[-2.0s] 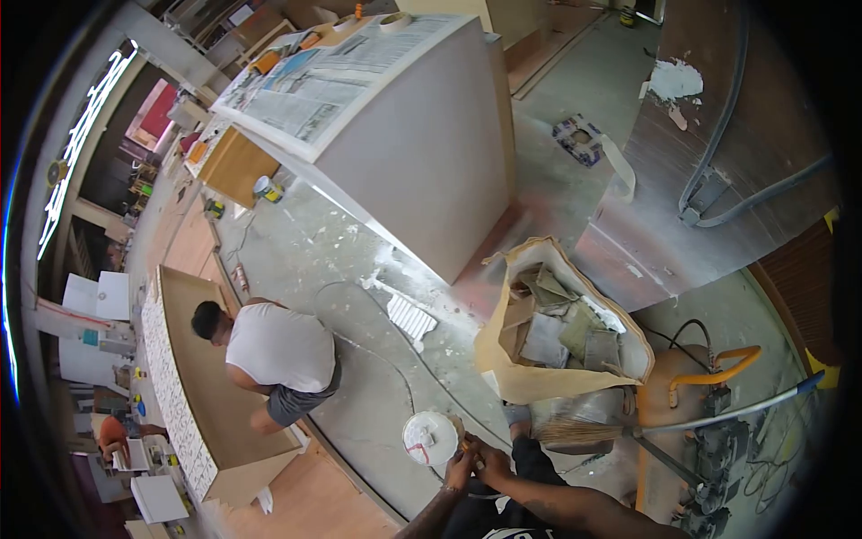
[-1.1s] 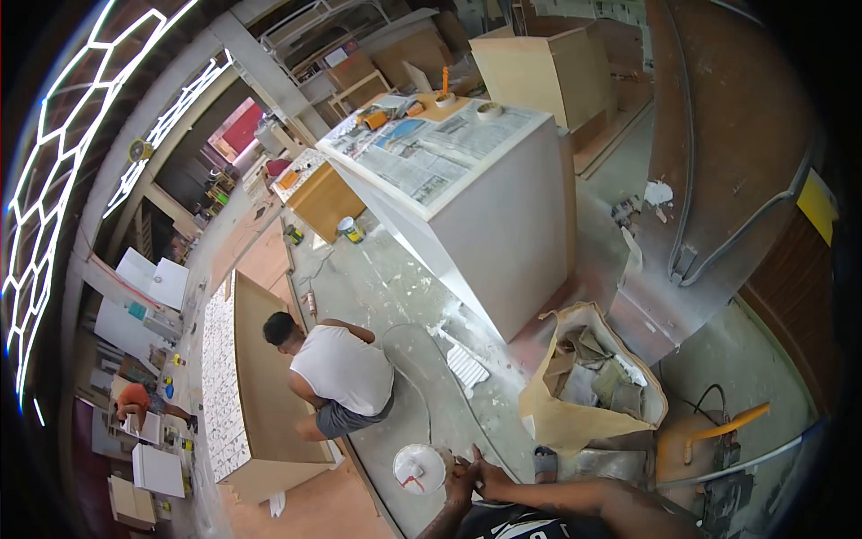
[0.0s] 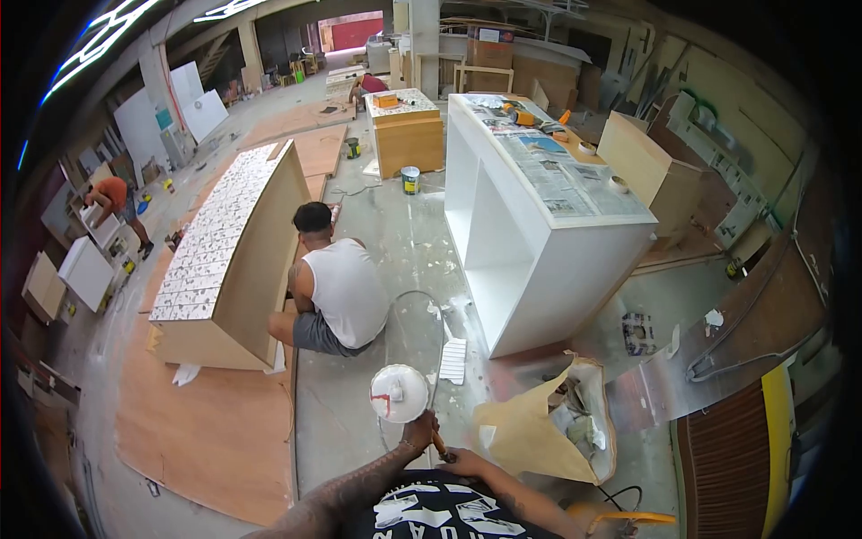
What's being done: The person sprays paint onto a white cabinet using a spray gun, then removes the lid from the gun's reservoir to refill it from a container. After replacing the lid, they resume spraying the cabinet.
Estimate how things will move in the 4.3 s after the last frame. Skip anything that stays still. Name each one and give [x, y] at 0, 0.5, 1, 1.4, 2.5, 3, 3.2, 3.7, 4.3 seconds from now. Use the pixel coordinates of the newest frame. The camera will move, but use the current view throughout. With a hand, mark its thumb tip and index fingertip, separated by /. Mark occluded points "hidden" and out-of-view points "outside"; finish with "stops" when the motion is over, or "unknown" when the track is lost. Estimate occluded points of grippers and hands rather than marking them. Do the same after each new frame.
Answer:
orange spray gun with white paint cup: [405, 400] [331, 407] [313, 431] [326, 425] [399, 383] [403, 381] [405, 384] [402, 389] [415, 358]
long grey air hose: [431, 298] [420, 308] [409, 319] [409, 324] [423, 281] [424, 279] [425, 278] [424, 280] [429, 266]
left hand: [428, 406]/[434, 418] [362, 416]/[363, 418] [340, 440]/[342, 437] [352, 432]/[354, 437] [419, 379]/[423, 386] [426, 377]/[427, 381] [426, 378]/[428, 384] [423, 382]/[425, 389] [430, 352]/[432, 363]
right hand: [437, 465]/[440, 450] [495, 499]/[492, 501] [479, 504]/[477, 503] [468, 477]/[470, 474] [456, 439]/[459, 435] [463, 428]/[465, 427] [462, 425]/[463, 424] [459, 427]/[458, 429] [456, 395]/[452, 384]

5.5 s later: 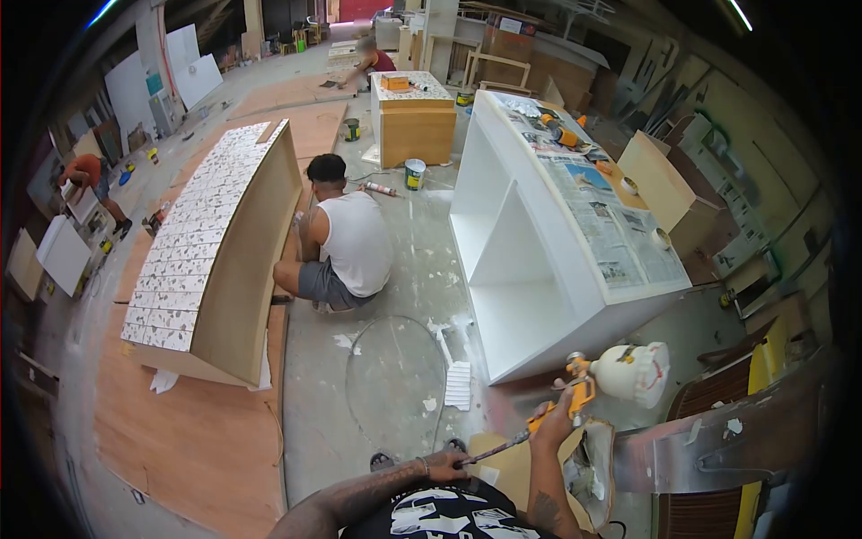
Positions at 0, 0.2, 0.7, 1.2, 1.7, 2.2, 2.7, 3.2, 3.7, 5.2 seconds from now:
orange spray gun with white paint cup: [609, 376] [631, 375] [611, 403] [604, 420] [597, 438] [597, 439] [592, 437] [592, 439] [600, 439] [574, 427]
long grey air hose: [391, 317] [384, 317] [395, 323] [389, 323] [389, 323] [388, 323] [385, 321] [385, 321] [415, 476] [442, 291]
left hand: [469, 473]/[468, 463] [414, 462]/[416, 456] [380, 458]/[379, 452] [379, 453]/[375, 444] [377, 452]/[378, 444] [376, 453]/[382, 443] [379, 452]/[383, 443] [376, 453]/[384, 443] [379, 454]/[384, 443] [437, 379]/[450, 373]
right hand: [570, 388]/[566, 382] [592, 385]/[580, 382] [572, 410]/[564, 407] [564, 426]/[555, 424] [553, 440]/[549, 437] [553, 441]/[546, 439] [551, 440]/[544, 439] [550, 441]/[545, 438] [534, 454]/[543, 441] [543, 411]/[538, 412]

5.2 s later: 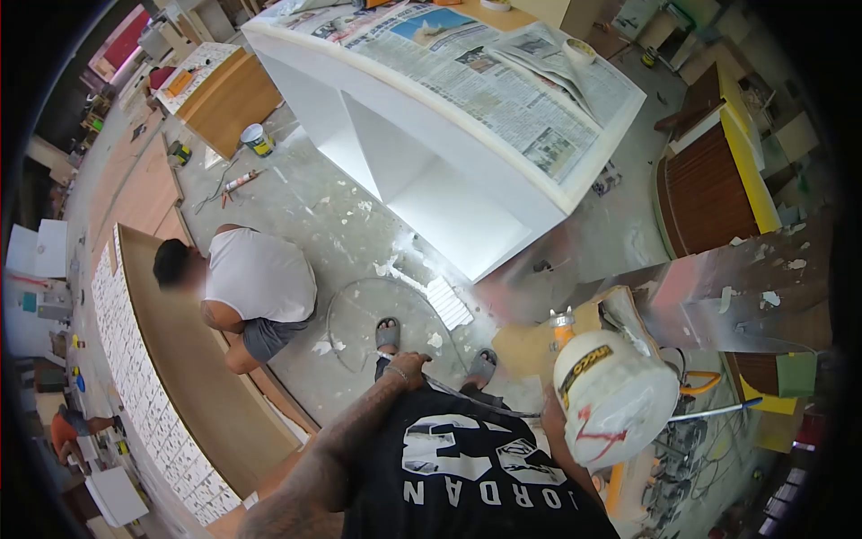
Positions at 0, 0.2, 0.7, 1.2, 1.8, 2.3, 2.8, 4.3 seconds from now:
orange spray gun with white paint cup: [593, 381] [559, 378] [525, 371] [406, 247] [332, 148] [308, 123] [303, 144] [313, 159]
long grey air hose: [357, 282] [339, 272] [322, 252] [310, 251] [296, 255] [280, 266] [280, 272] [271, 277]
left hand: [421, 377]/[429, 357] [391, 361]/[403, 343] [376, 354]/[387, 339] [367, 348]/[378, 333] [362, 342]/[367, 326] [358, 333]/[363, 319] [360, 336]/[365, 321] [345, 329]/[348, 315]
right hand: [549, 381]/[545, 381] [515, 369]/[511, 368] [465, 364]/[473, 360] [361, 253]/[387, 253] [308, 185]/[322, 186] [288, 166]/[305, 166] [285, 184]/[303, 177] [296, 200]/[309, 190]

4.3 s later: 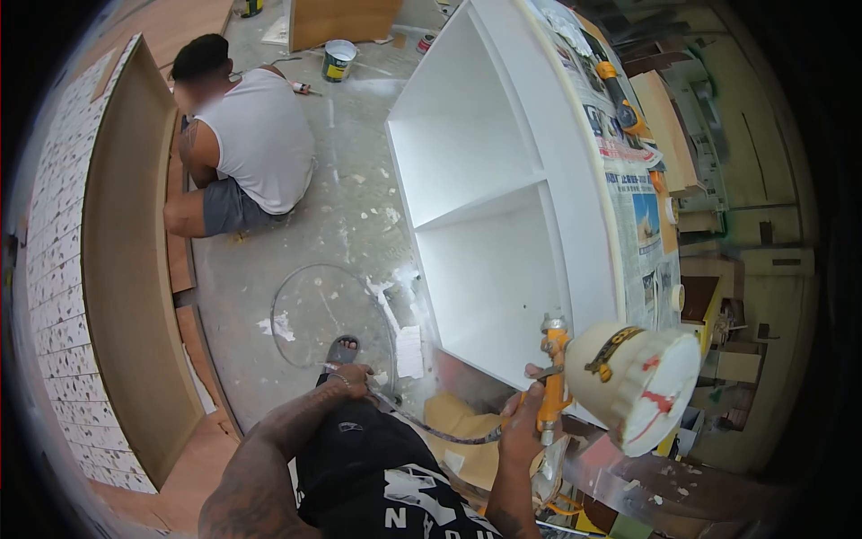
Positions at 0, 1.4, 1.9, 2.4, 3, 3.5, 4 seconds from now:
orange spray gun with white paint cup: [593, 380] [382, 327] [377, 333] [377, 330] [426, 306] [473, 333] [485, 364]
long grey air hose: [296, 271] [331, 214] [329, 212] [324, 210] [332, 214] [336, 218] [339, 212]
left hand: [368, 390]/[371, 371] [320, 348]/[322, 335] [314, 339]/[320, 333] [316, 337]/[318, 331] [314, 336]/[314, 324] [310, 330]/[310, 323] [317, 327]/[313, 322]
right hand: [536, 380]/[543, 369] [376, 338]/[388, 325] [371, 343]/[384, 331] [367, 340]/[379, 329] [424, 297]/[413, 287] [450, 291]/[440, 300] [464, 312]/[448, 325]

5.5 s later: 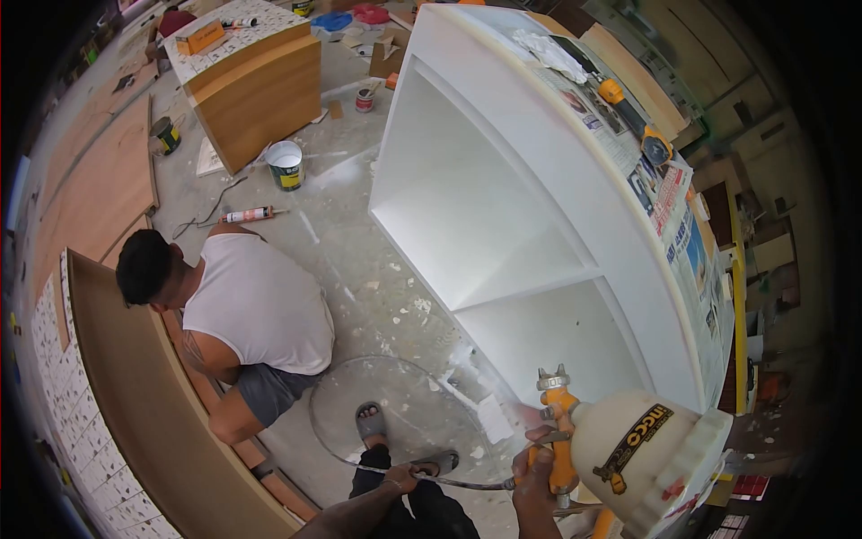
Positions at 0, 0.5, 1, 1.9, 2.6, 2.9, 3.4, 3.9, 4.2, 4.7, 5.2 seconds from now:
orange spray gun with white paint cup: [603, 447] [599, 396] [583, 348] [571, 328] [562, 324] [574, 335] [595, 364] [601, 392] [592, 395] [579, 384] [578, 370]
long grey air hose: [329, 369] [324, 365] [327, 359] [335, 352] [316, 365] stops
left hand: [424, 471]/[415, 468] [420, 463]/[416, 461] [417, 453]/[413, 454] [417, 448]/[412, 449] [415, 450]/[411, 449] [415, 450]/[410, 451] [416, 452]/[411, 454] [416, 458]/[409, 457] [415, 460]/[408, 459] [414, 458]/[408, 457] [412, 451]/[407, 452]
right hand: [546, 441]/[534, 434] [525, 392]/[520, 387] [510, 350]/[512, 346] [496, 332]/[507, 323] [492, 329]/[501, 323] [502, 340]/[511, 333] [522, 365]/[523, 360] [538, 389]/[538, 383] [530, 392]/[528, 390] [520, 385]/[524, 377] [515, 371]/[511, 367]

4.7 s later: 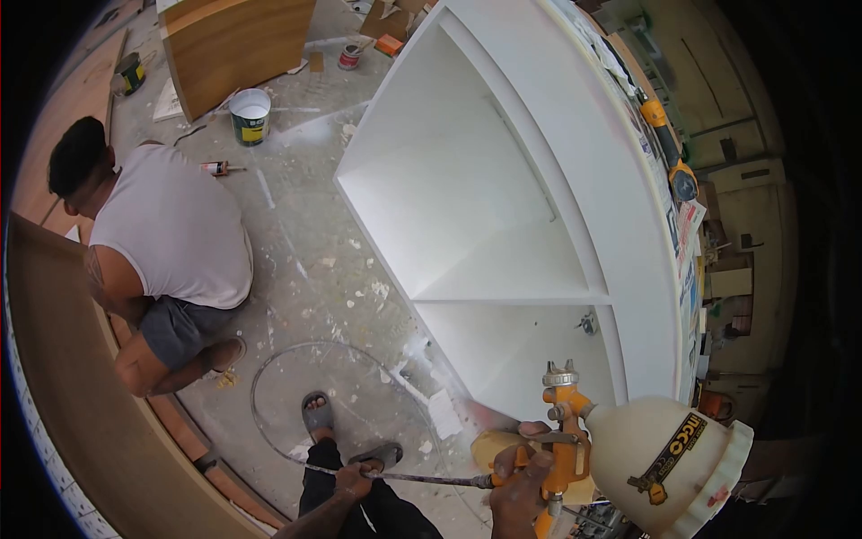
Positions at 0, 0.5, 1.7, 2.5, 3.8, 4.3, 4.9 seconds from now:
orange spray gun with white paint cup: [612, 447] [622, 440] [619, 448] [624, 454] [620, 511] [626, 504] [619, 538]
long grey air hose: [271, 357] [268, 357] [266, 359] [268, 360] [285, 368] [310, 378] [359, 393]
left hand: [374, 468]/[366, 466] [371, 460]/[365, 461] [369, 462]/[364, 462] [373, 463]/[367, 462] [373, 486]/[370, 483] [394, 494]/[392, 490] [412, 502]/[400, 498]
right hand: [553, 450]/[542, 428] [559, 443]/[532, 419] [550, 451]/[530, 426] [558, 454]/[535, 432] [581, 509]/[569, 481] [601, 503]/[591, 492] [603, 531]/[590, 525]

